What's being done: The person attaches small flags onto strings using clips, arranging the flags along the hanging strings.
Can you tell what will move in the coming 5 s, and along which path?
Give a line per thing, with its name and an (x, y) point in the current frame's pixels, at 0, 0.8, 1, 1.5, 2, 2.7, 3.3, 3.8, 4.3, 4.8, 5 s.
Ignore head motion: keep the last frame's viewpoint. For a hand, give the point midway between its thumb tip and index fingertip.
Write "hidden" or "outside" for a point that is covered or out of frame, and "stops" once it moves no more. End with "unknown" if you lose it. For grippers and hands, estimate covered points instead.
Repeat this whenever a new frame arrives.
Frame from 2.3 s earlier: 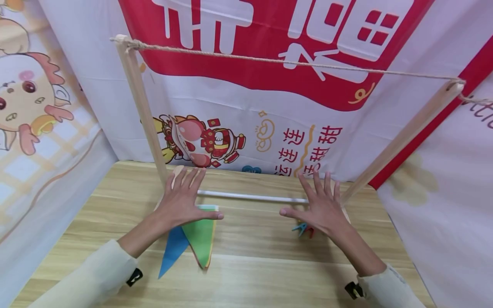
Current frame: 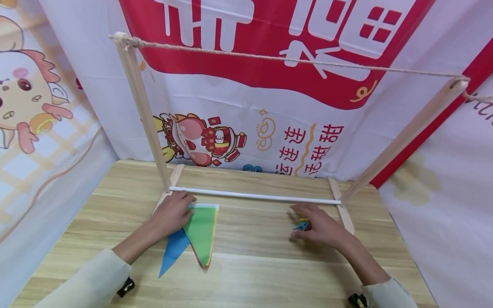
green triangular flag: (201, 229) (201, 229) (201, 228) (199, 227) (200, 225) (214, 219) (211, 211) (214, 204) (215, 195) (214, 185) (214, 180)
blue clothespin: (301, 227) (301, 227) (300, 226) (298, 224) (296, 218) (297, 210) (296, 203) (296, 197) (295, 193) (296, 187) (296, 184)
left hand: (191, 206) (188, 206) (189, 206) (189, 203) (193, 199) (199, 197) (198, 190) (196, 181) (194, 174) (191, 165) (190, 162)
right hand: (286, 219) (290, 229) (289, 229) (287, 226) (286, 219) (288, 211) (288, 203) (287, 198) (287, 193) (288, 189) (288, 187)

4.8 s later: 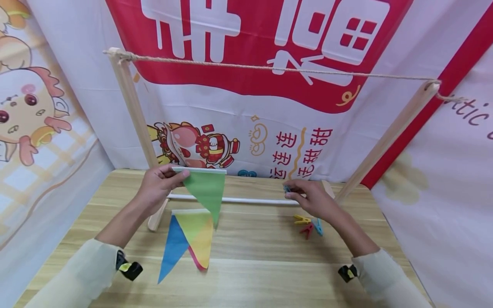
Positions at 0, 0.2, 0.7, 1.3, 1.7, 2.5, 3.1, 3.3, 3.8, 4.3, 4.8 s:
green triangular flag: (207, 189) (207, 184) (204, 177) (203, 171) (202, 167) (200, 158) (199, 149) (198, 146) (197, 139) (196, 130) (195, 125)
blue clothespin: (287, 189) (287, 186) (286, 178) (284, 169) (283, 165) (276, 154) (271, 145) (269, 142) (265, 135) (262, 128) (256, 122)
left hand: (185, 171) (184, 168) (181, 161) (180, 153) (179, 150) (176, 138) (170, 130) (170, 127) (167, 118) (165, 111) (163, 105)
right hand: (281, 191) (280, 189) (278, 181) (276, 172) (275, 169) (268, 159) (262, 149) (261, 147) (256, 140) (253, 133) (247, 127)

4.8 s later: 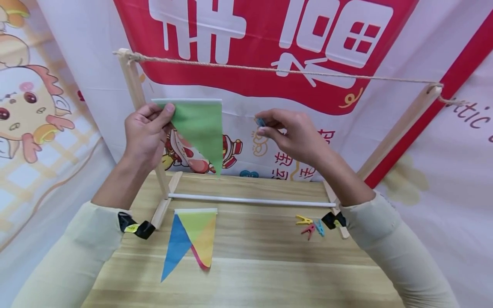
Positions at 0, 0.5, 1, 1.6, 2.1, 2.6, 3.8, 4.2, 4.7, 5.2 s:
green triangular flag: (200, 125) (200, 119) (198, 113) (196, 107) (197, 105) (196, 102) (195, 97) stops
blue clothespin: (261, 122) (254, 114) (248, 105) (239, 96) (232, 88) (223, 82) (202, 48) (196, 46) (187, 51) (185, 56)
left hand: (170, 105) (168, 97) (165, 89) (162, 82) (161, 80) (160, 76) (159, 68) stops
right hand: (252, 127) (245, 119) (239, 111) (230, 99) (222, 92) (212, 83) (190, 36) (186, 34) (178, 31) (176, 37)

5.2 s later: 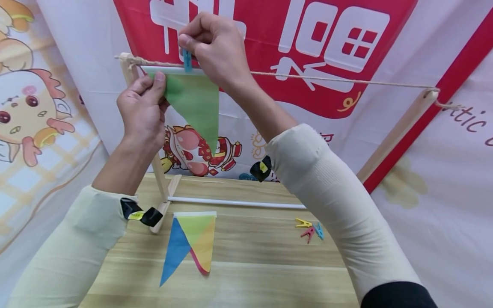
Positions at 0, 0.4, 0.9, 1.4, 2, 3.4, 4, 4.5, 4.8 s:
left hand: (159, 69) (158, 69) (159, 68) (160, 71) (164, 78) (173, 103) (177, 113) (185, 119) (189, 122)
right hand: (178, 39) (173, 47) (170, 48) (173, 48) (185, 49) (202, 77) (218, 92) (225, 101) (229, 107)

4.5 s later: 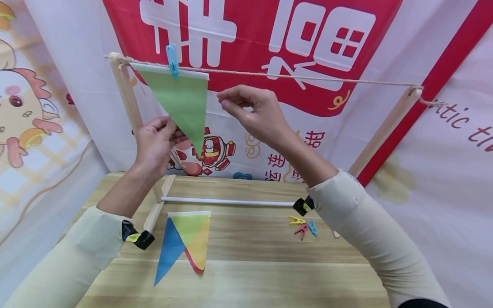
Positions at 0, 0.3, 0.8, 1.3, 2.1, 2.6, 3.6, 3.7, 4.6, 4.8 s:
left hand: (177, 119) (181, 121) (184, 127) (183, 133) (188, 141) (190, 144) (191, 154) (191, 155) (188, 162) (188, 164)
right hand: (216, 101) (219, 106) (220, 115) (229, 124) (243, 140) (245, 147) (255, 160) (256, 161) (259, 171) (260, 173)

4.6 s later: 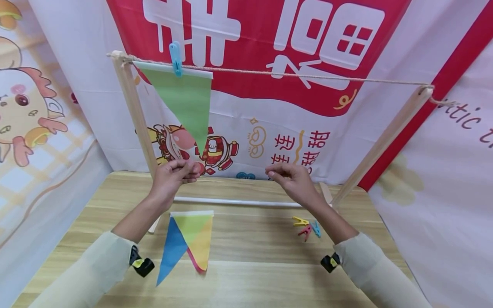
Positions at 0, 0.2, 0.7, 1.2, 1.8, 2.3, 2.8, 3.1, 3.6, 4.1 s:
left hand: (191, 162) (191, 164) (189, 169) (188, 173) (189, 177) (190, 180) (189, 183) (189, 185) (188, 191) (188, 198)
right hand: (263, 172) (264, 174) (269, 180) (273, 184) (279, 189) (283, 195) (285, 199) (287, 202) (291, 208) (293, 213)

